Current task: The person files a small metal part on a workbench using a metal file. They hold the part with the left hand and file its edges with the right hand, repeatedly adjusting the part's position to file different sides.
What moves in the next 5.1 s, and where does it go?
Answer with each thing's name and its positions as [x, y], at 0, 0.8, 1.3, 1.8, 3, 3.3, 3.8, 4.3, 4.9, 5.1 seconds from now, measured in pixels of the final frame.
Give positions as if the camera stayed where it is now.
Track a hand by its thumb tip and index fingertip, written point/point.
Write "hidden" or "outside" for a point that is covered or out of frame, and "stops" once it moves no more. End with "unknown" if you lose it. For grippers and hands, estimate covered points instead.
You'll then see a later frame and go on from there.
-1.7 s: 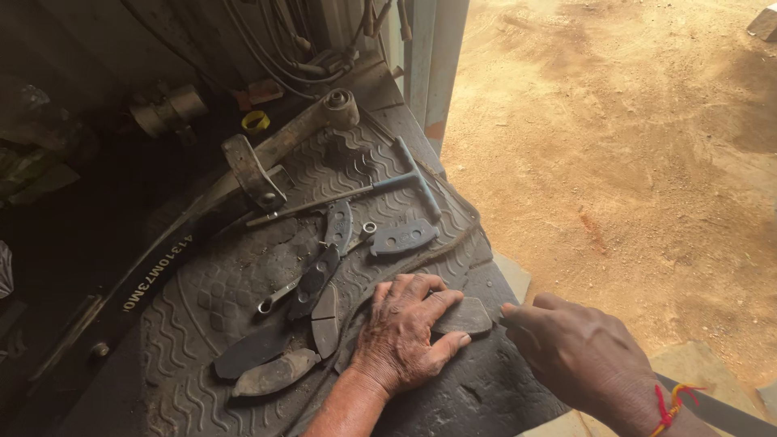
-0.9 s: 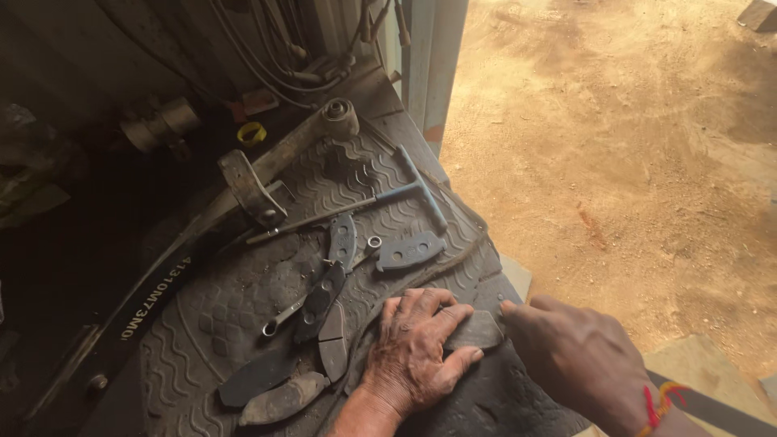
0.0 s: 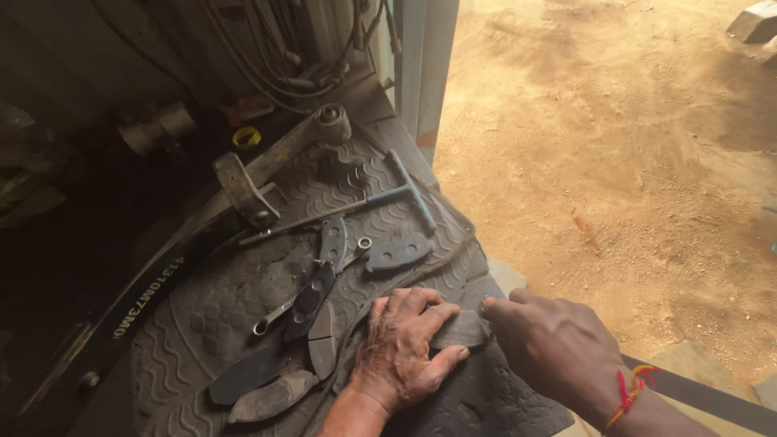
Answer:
worn grey brake pad: [459, 329] [465, 336] [460, 335] [465, 333] [444, 314] [434, 321] [436, 320] [427, 330] stops
long flat hacksaw blade: [656, 379] [681, 395] [667, 379] [675, 393] [526, 299] [502, 283] [633, 315] [631, 393] [588, 373] [576, 356]
left hand: [464, 357]/[457, 311] [466, 362]/[456, 314] [468, 363]/[456, 314] [469, 362]/[456, 314] [459, 342]/[426, 293] [443, 347]/[402, 304] [427, 362]/[397, 301] [415, 377]/[388, 318] [408, 371]/[386, 319] [406, 371]/[383, 316]
right hand: [510, 329]/[500, 322] [512, 338]/[495, 326] [514, 335]/[503, 329] [506, 335]/[490, 324] [488, 319]/[468, 279] [503, 299]/[484, 270] [503, 314]/[485, 279] [491, 361]/[476, 326] [447, 370]/[434, 348] [438, 365]/[425, 346]

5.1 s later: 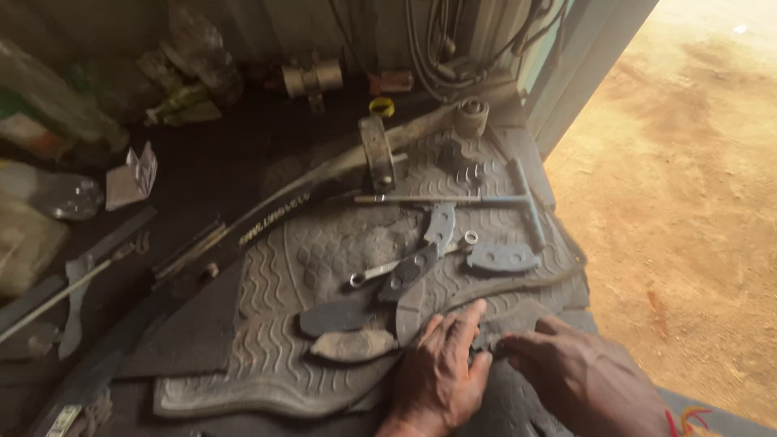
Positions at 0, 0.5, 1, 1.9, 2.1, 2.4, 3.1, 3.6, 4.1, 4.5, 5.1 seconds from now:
long flat hacksaw blade: [670, 401] [665, 400] [652, 411] [659, 427] [662, 421] [662, 425] [665, 424] [665, 423] [675, 403] [707, 416] [670, 403]
right hand: [514, 364]/[501, 343] [514, 368]/[503, 355] [506, 370]/[498, 348] [504, 363]/[497, 344] [504, 368]/[497, 344] [503, 366]/[495, 343] [503, 365]/[496, 346] [509, 370]/[500, 350] [513, 365]/[501, 346] [550, 367]/[536, 340] [510, 359]/[494, 327]

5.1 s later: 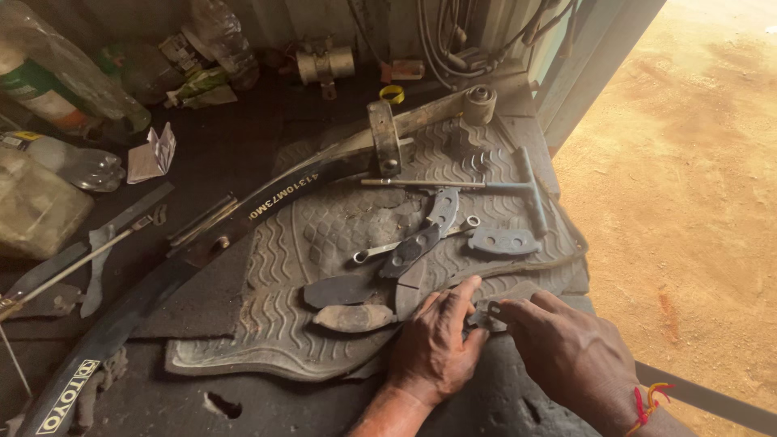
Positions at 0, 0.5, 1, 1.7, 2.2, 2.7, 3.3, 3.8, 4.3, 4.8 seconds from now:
worn grey brake pad: [506, 300] [490, 302] [484, 301] [485, 303] [495, 303] [507, 299] [509, 302] [529, 335] [526, 328] [535, 339]
long flat hacksaw blade: [662, 381] [640, 371] [628, 305] [631, 431] [495, 325] [546, 312] [548, 321] [661, 350] [668, 425] [619, 398]
left hand: [479, 331]/[473, 275] [470, 331]/[466, 274] [470, 335]/[465, 278] [469, 333]/[460, 276] [473, 333]/[464, 272] [511, 391]/[518, 328] [510, 372]/[446, 298] [529, 375]/[550, 321] [536, 364]/[535, 303] [535, 374]/[522, 321]
right hand: [507, 333]/[493, 303] [500, 328]/[488, 304] [510, 314]/[478, 299] [489, 332]/[488, 317] [490, 328]/[501, 314] [537, 323]/[539, 299] [542, 332]/[540, 302] [643, 357]/[651, 333] [655, 430]/[657, 414] [613, 401]/[625, 405]

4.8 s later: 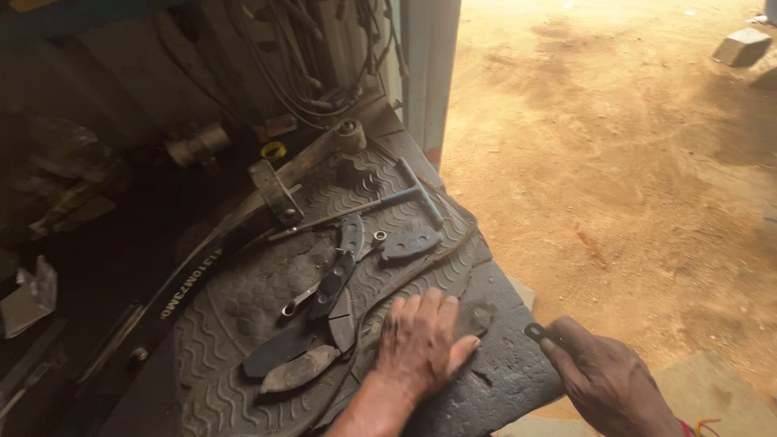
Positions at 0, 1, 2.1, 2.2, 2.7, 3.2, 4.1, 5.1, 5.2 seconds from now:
long flat hacksaw blade: [546, 339] [612, 367] [565, 249] [554, 236] [481, 307] [487, 309] [624, 355] [477, 314] [627, 380]
right hand: [542, 343]/[553, 342] [488, 316]/[506, 315] [480, 307]/[492, 302] [479, 308]/[491, 303] [484, 319]/[499, 309] [485, 319]/[501, 324] [497, 343]/[489, 315] [486, 326]/[488, 315] [487, 329]/[488, 316]

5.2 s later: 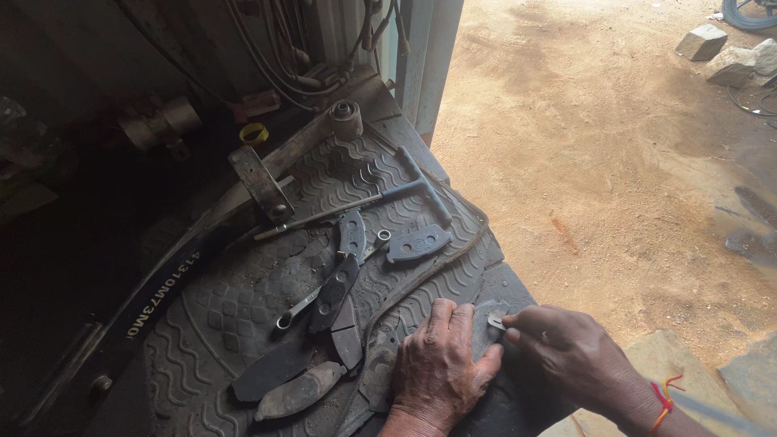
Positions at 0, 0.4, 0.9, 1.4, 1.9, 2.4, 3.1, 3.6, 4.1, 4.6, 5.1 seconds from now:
long flat hacksaw blade: [674, 398] [637, 360] [639, 330] [648, 337] [493, 311] [632, 333] [488, 311] [634, 338] [640, 310] [637, 295] [614, 244]
right hand: [512, 338]/[510, 323] [504, 335]/[506, 320] [504, 325]/[506, 321] [510, 330]/[507, 317] [501, 318]/[499, 310] [496, 321]/[495, 313] [498, 318]/[504, 306] [504, 325]/[499, 314] [508, 320]/[507, 316] [512, 323]/[502, 312] [508, 315]/[496, 309]

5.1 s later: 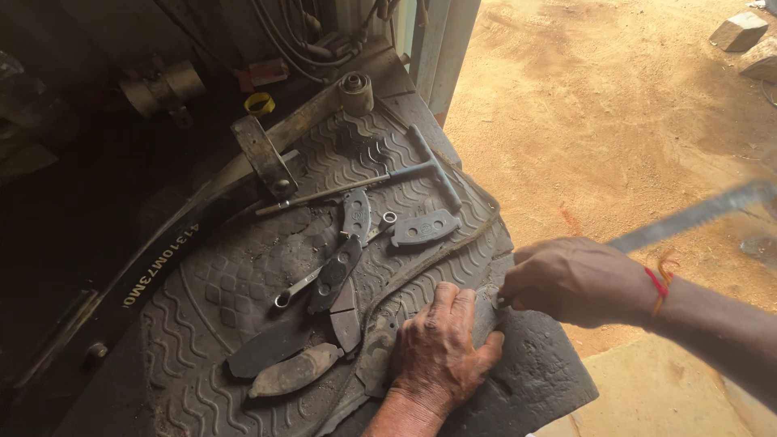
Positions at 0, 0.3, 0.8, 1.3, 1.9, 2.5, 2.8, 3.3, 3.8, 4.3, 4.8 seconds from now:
worn grey brake pad: [480, 316] [486, 321] [496, 328] [503, 312] [457, 314] [463, 336] [480, 331] [489, 320] [492, 319] [484, 317] [484, 314]
long flat hacksaw blade: [631, 240] [590, 202] [519, 178] [688, 296] [731, 380] [543, 355] outside [667, 319] [660, 303] [646, 293] [645, 297]
left hand: [498, 341]/[469, 304] [504, 341]/[473, 302] [512, 345]/[485, 310] [521, 334]/[485, 293] [473, 342]/[457, 310] [479, 380]/[452, 314] [481, 378]/[463, 310] [484, 372]/[466, 314] [492, 365]/[471, 315] [484, 362]/[467, 314] [483, 357]/[467, 311]
right hand: [512, 307]/[500, 300] [512, 301]/[504, 298] [512, 305]/[519, 295] [567, 305]/[557, 289] [594, 329]/[591, 312] [553, 375]/[547, 354] [574, 352]/[574, 337] [540, 305]/[541, 299] [525, 297]/[512, 282] stops

